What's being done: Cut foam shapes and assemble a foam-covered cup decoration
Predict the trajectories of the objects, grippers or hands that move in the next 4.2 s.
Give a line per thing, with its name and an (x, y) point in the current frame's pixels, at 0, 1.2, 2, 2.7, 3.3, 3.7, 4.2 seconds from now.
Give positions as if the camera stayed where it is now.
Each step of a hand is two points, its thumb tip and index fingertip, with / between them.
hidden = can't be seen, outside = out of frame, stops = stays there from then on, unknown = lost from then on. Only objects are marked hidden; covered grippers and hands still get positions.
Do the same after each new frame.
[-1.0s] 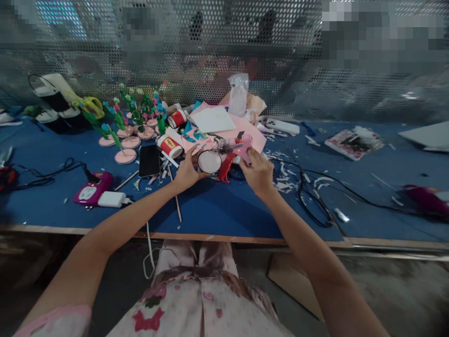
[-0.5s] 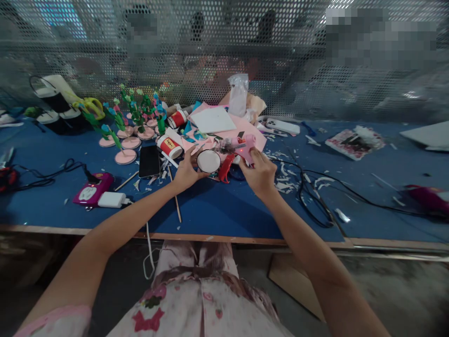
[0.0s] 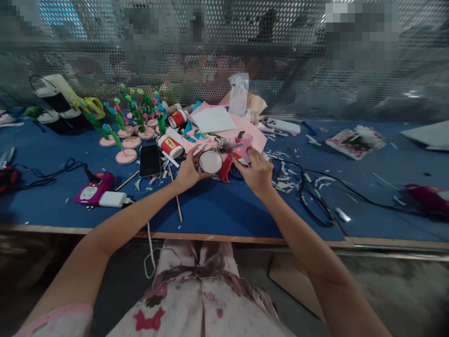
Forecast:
white round cup base with dark rim: (210, 162) (207, 159) (205, 156) (208, 159) (206, 157) (204, 155) (202, 153)
left hand: (212, 176)/(200, 147) (210, 173)/(197, 144) (209, 169)/(194, 143) (209, 174)/(198, 145) (209, 171)/(196, 144) (208, 168)/(193, 143) (206, 166)/(191, 142)
right hand: (233, 156)/(241, 148) (247, 157)/(245, 147) (249, 158)/(246, 147) (241, 155)/(244, 148) (246, 157)/(244, 147) (250, 158)/(246, 148) (250, 158)/(246, 148)

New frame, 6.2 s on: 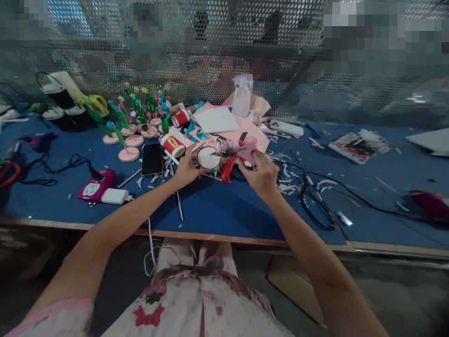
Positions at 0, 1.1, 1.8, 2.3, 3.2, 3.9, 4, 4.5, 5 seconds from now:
pink hot glue gun: (243, 148) (242, 148) (244, 146) (241, 150) (240, 152) (242, 149) (236, 151) (302, 147) (297, 163)
right hand: (241, 158)/(245, 150) (245, 159)/(241, 152) (241, 157)/(245, 149) (243, 161)/(240, 154) (238, 160)/(241, 153) (236, 159)/(241, 151) (234, 160)/(237, 153) (287, 147)/(299, 148) (264, 149)/(280, 139)

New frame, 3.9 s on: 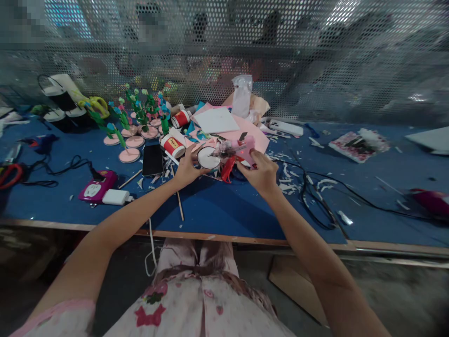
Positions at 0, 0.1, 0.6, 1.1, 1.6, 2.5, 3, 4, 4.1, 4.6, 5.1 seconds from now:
pink hot glue gun: (242, 149) (235, 152) (301, 147) (296, 163) stops
pink foam circle: hidden hidden hidden hidden (228, 158) (229, 135) (229, 136) (232, 135) (232, 130) (241, 136) (246, 133)
right hand: (236, 159)/(240, 152) (234, 161)/(237, 153) (287, 147)/(299, 148) (263, 149)/(280, 139) (232, 160)/(234, 151) (228, 133)/(227, 130) (230, 134)/(224, 116) (232, 135)/(228, 128) (233, 136)/(231, 122) (243, 129)/(248, 132) (249, 121)/(249, 129)

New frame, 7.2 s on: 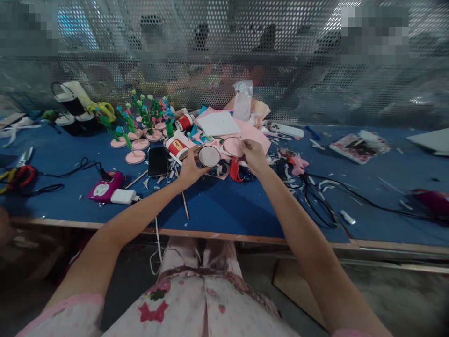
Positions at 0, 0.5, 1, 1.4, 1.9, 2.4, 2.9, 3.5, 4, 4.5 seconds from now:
pink foam circle: (234, 147) (224, 151) (229, 145) (240, 142) (220, 150) (211, 156) stops
right hand: (235, 139)/(236, 146) (228, 143)/(233, 150) (237, 139)/(232, 134) (248, 135)/(246, 131) (225, 145)/(233, 149) (216, 152)/(224, 158) (216, 152)/(225, 159) (215, 152)/(225, 160) (227, 143)/(230, 150) (216, 154)/(222, 155)

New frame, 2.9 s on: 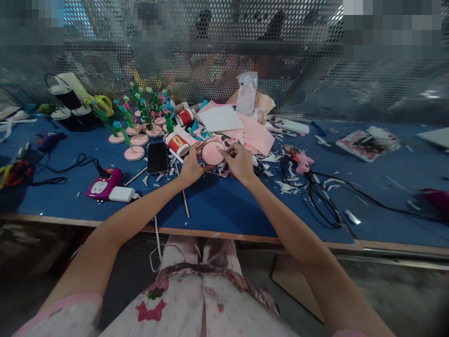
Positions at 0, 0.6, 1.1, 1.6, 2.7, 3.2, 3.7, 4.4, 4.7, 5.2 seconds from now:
pink foam circle: (213, 154) (213, 154) (213, 153) (215, 154) (212, 152) (208, 149) (206, 147) (215, 154) stops
left hand: (217, 167)/(203, 142) (217, 167)/(203, 142) (216, 167)/(201, 141) (216, 167)/(202, 137) (206, 150)/(203, 151) (203, 149)/(201, 150) (199, 149)/(199, 148) (209, 155)/(202, 151) (210, 154)/(204, 151) (212, 161)/(207, 147)
right hand: (217, 148)/(227, 156) (216, 149)/(227, 157) (229, 140)/(232, 147) (218, 151)/(224, 151) (239, 137)/(233, 143) (245, 132)/(228, 139) (230, 148)/(230, 139) (217, 152)/(231, 162) stops

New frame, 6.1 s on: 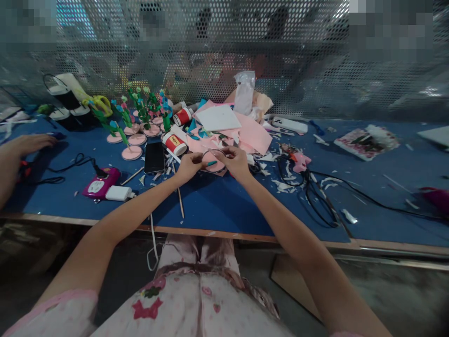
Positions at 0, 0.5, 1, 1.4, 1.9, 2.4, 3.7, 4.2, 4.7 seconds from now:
left hand: (211, 164)/(206, 161) (210, 161)/(205, 163) (211, 162)/(206, 163) (209, 158)/(200, 163) (212, 159)/(205, 159) (211, 160)/(203, 159) (210, 158)/(205, 153) (214, 165)/(208, 149) (216, 173)/(210, 142)
right hand: (213, 152)/(217, 154) (212, 154)/(216, 155) (214, 152)/(217, 156) (214, 152)/(223, 160) (215, 151)/(224, 160) (214, 150)/(222, 160) (227, 138)/(222, 158) (215, 149)/(220, 159) (211, 153)/(220, 159)

